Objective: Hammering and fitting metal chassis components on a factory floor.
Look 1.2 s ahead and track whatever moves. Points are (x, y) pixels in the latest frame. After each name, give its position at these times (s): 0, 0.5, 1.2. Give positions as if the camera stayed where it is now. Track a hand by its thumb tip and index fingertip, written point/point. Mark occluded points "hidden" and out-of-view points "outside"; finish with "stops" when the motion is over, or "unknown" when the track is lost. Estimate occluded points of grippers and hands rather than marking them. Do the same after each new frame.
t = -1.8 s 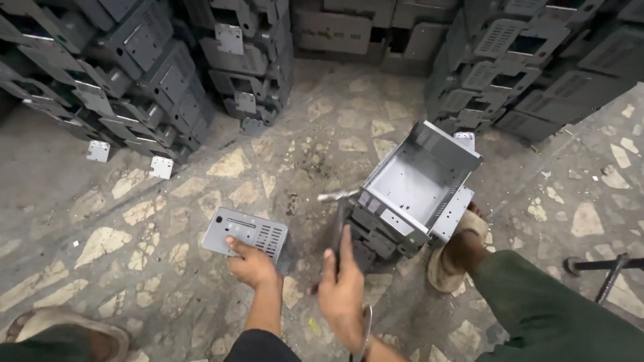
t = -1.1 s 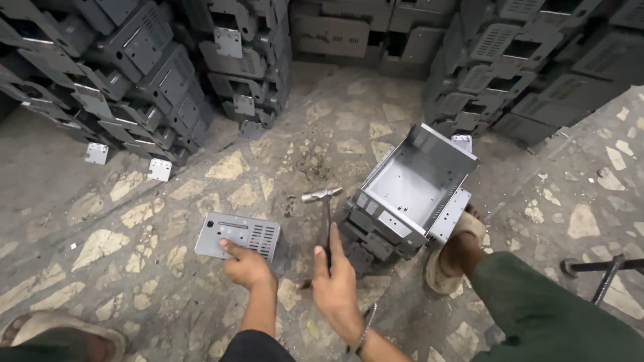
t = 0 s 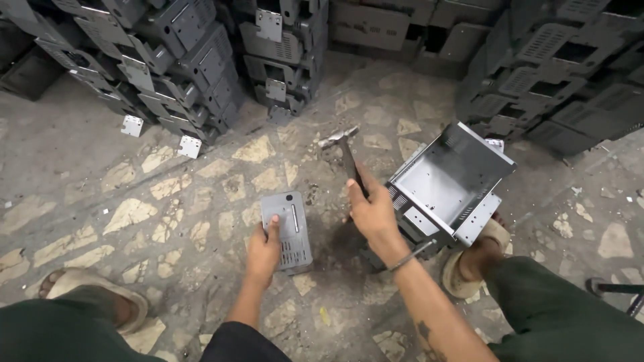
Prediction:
steel hammer with dark handle: (348, 161) (349, 160) (344, 181)
right hand: (348, 182)/(351, 163) (341, 184)/(353, 163) (333, 207)/(348, 188)

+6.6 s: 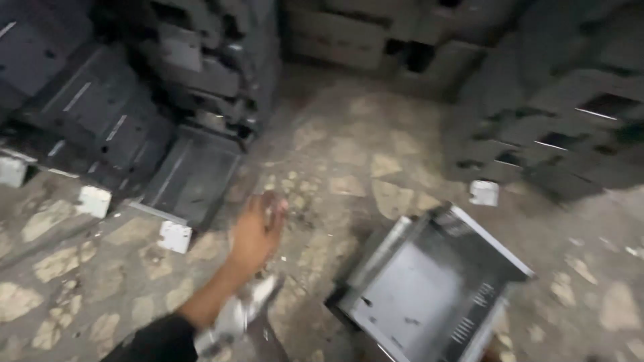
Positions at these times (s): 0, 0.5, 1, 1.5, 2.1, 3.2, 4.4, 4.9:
steel hammer with dark handle: hidden outside outside outside outside (340, 312) (325, 291) (298, 356)
gray vented metal chassis: (438, 292) (487, 320) (519, 337) (408, 289) (269, 340) (276, 341) stops
left hand: (288, 210)/(276, 198) outside outside outside outside (248, 358)/outside (247, 359)/outside (247, 354)/outside

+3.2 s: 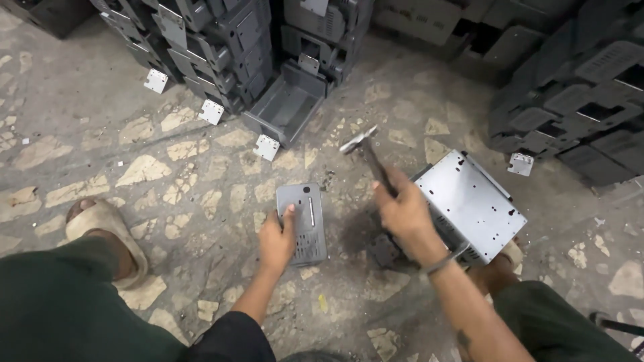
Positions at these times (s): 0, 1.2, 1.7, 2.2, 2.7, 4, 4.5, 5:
steel hammer with dark handle: (372, 163) (364, 146) (341, 185) (364, 175) (344, 177) (384, 217) (408, 210) (383, 203)
gray vented metal chassis: (302, 223) (305, 222) (303, 224) (303, 220) (306, 220) (300, 205) stops
left hand: (291, 209)/(283, 223) (291, 208)/(285, 222) (290, 208)/(285, 222) (287, 206)/(285, 222) (286, 206)/(283, 221) (278, 206)/(284, 216) stops
right hand: (373, 186)/(380, 170) (356, 180)/(359, 157) (351, 198)/(361, 175) (348, 206)/(362, 188) (344, 193)/(352, 176) (376, 248)/(393, 227) (392, 240)/(412, 221) (383, 230)/(397, 207)

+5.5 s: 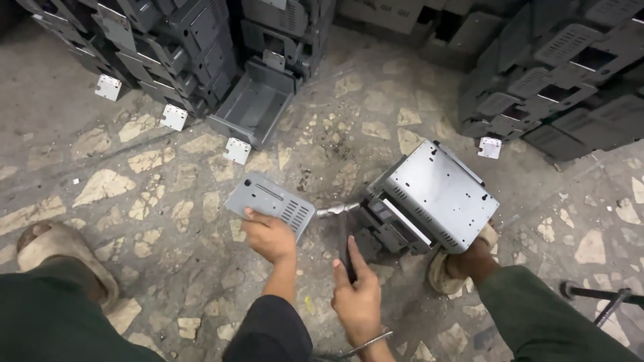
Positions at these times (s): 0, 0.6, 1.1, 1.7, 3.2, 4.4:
steel hammer with dark handle: (343, 233) (361, 223) (372, 214) (301, 240) (334, 239) (346, 218)
gray vented metal chassis: (271, 206) (273, 199) (275, 206) (265, 232) (260, 222) (268, 216)
left hand: (253, 207)/(261, 217) (251, 227)/(260, 219) (273, 186)/(271, 200) (257, 214)/(259, 212) (237, 213)/(250, 222) (253, 202)/(257, 222)
right hand: (362, 247)/(384, 227) (349, 248)/(362, 229) (359, 241)/(372, 221) (300, 271)/(310, 241) (323, 270)/(343, 241) (341, 248)/(352, 221)

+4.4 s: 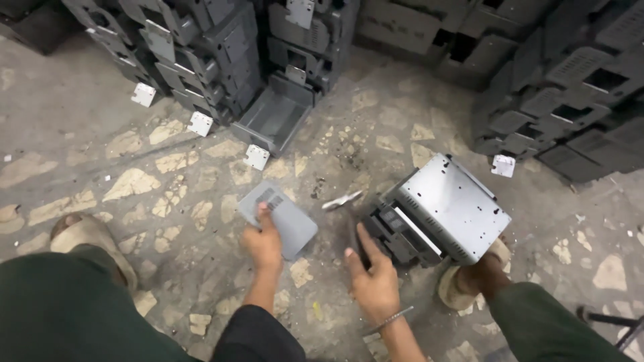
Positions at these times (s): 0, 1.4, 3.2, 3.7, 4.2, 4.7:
steel hammer with dark handle: (352, 223) (318, 180) hidden hidden hidden (412, 215)
gray vented metal chassis: (279, 219) (287, 218) (288, 109) (264, 98) (274, 104) (274, 104)
left hand: (266, 204)/(268, 224) (276, 200)/(274, 210) (265, 92)/(242, 67) (286, 146)/(271, 117) (348, 183)/(338, 174) (413, 182)/(388, 184)
right hand: (347, 251)/(358, 227) (327, 191)/(333, 174) unknown

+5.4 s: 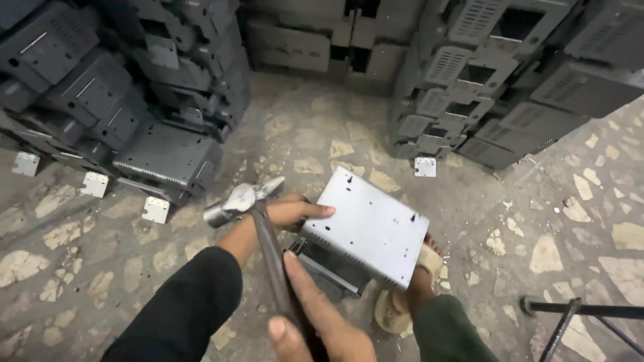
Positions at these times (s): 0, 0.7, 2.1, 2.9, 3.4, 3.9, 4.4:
steel hammer with dark handle: (272, 259) (241, 249) (254, 228) (241, 231) (247, 264) (216, 285) (222, 271)
gray vented metal chassis: (366, 227) (154, 285) (161, 278) (162, 283) (163, 279) (155, 283) (160, 281)
left hand: (329, 211)/(321, 215) (182, 277)/(179, 270) (174, 284)/(182, 277) (172, 290)/(182, 284) (171, 288)/(179, 281) (171, 289)/(178, 280) (166, 290)/(177, 283)
right hand: (275, 316)/(292, 260) (242, 296)/(252, 250) (241, 272)/(256, 241) (228, 273)/(243, 243) (228, 302)/(252, 267) (220, 311)/(240, 276) (230, 286)/(238, 259)

